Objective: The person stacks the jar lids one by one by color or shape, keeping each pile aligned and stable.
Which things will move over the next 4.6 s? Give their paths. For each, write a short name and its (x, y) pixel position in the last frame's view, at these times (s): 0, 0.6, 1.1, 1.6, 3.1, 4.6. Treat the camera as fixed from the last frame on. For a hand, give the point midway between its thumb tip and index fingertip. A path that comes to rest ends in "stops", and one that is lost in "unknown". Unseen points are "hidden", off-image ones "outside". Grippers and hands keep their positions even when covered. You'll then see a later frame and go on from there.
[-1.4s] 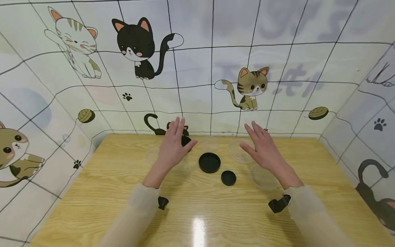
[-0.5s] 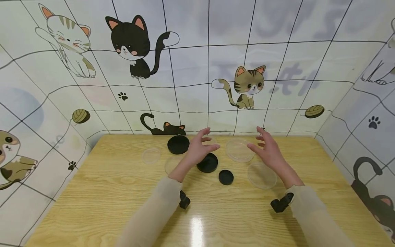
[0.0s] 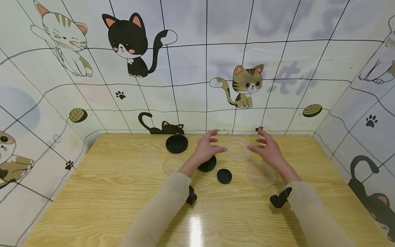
left hand: (225, 139) (229, 141) (229, 143) (231, 145) (234, 148) (226, 144)
right hand: (256, 137) (256, 144) (257, 147) (257, 148) (257, 150) (251, 146)

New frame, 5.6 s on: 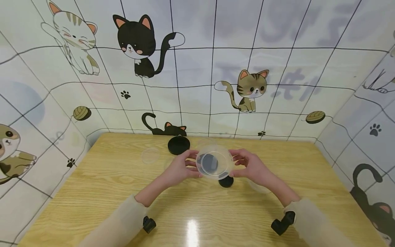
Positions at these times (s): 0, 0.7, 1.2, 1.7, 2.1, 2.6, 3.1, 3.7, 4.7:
large clear ridged plastic lid: (215, 162) (198, 181) (191, 193) (185, 200) (185, 200) (183, 198) stops
left hand: (204, 164) (188, 184) (180, 196) (174, 203) (173, 204) (171, 201) (169, 200) (167, 195) (172, 150)
right hand: (232, 163) (215, 181) (208, 193) (203, 199) (201, 200) (199, 196) (198, 195) (199, 193) (210, 161)

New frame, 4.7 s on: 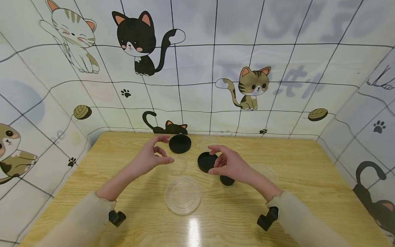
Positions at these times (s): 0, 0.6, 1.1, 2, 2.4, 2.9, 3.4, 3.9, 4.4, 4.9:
left hand: (174, 149) (173, 141) (175, 143) (191, 146) (215, 151) (247, 162) (260, 164) (260, 165) (258, 171) (259, 173)
right hand: (211, 160) (208, 151) (214, 151) (226, 155) (243, 158) (263, 166) (278, 175) (281, 179) (279, 181) (279, 182)

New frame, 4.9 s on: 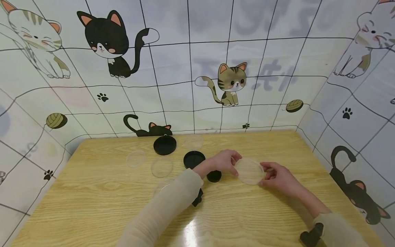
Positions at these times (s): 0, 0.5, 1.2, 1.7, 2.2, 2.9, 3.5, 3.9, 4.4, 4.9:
wide clear plastic lid: (249, 171) (241, 165) (201, 166) (177, 179) (166, 192) (166, 195) stops
left hand: (243, 167) (235, 161) (192, 166) (168, 180) (156, 195) (157, 198) (157, 198) (156, 181) (168, 149) (181, 138)
right hand: (262, 174) (255, 166) (214, 165) (192, 175) (179, 188) (180, 191) (180, 191) (188, 170) (201, 146) (203, 135)

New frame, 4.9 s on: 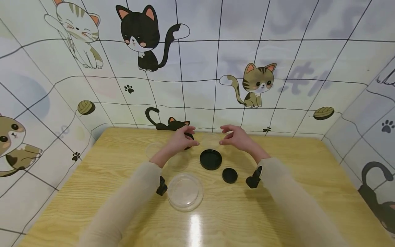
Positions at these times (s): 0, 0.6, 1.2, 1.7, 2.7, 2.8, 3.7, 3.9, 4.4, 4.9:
medium frosted plastic lid: (211, 141) (211, 141) (211, 141) (216, 140) (212, 139) (210, 142) (184, 181) (182, 187) stops
left hand: (200, 135) (207, 137) (213, 139) (214, 142) (208, 140) (205, 143) (179, 182) (176, 188) stops
right hand: (223, 135) (222, 138) (225, 140) (226, 141) (222, 139) (220, 142) (196, 180) (192, 186) (191, 188) (191, 189)

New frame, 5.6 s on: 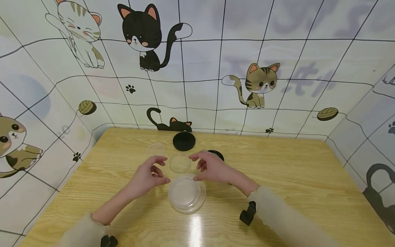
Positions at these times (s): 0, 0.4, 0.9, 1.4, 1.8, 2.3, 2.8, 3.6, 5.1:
small clear yellowish lid: (180, 163) (180, 163) (180, 163) (180, 163) (181, 163) (180, 163) (181, 164) (183, 189) (183, 190)
left hand: (170, 170) (169, 159) (171, 164) (173, 164) (175, 165) (174, 164) (174, 165) (177, 190) (176, 193)
right hand: (194, 169) (193, 154) (189, 156) (190, 159) (190, 159) (189, 160) (191, 162) (194, 186) (193, 189)

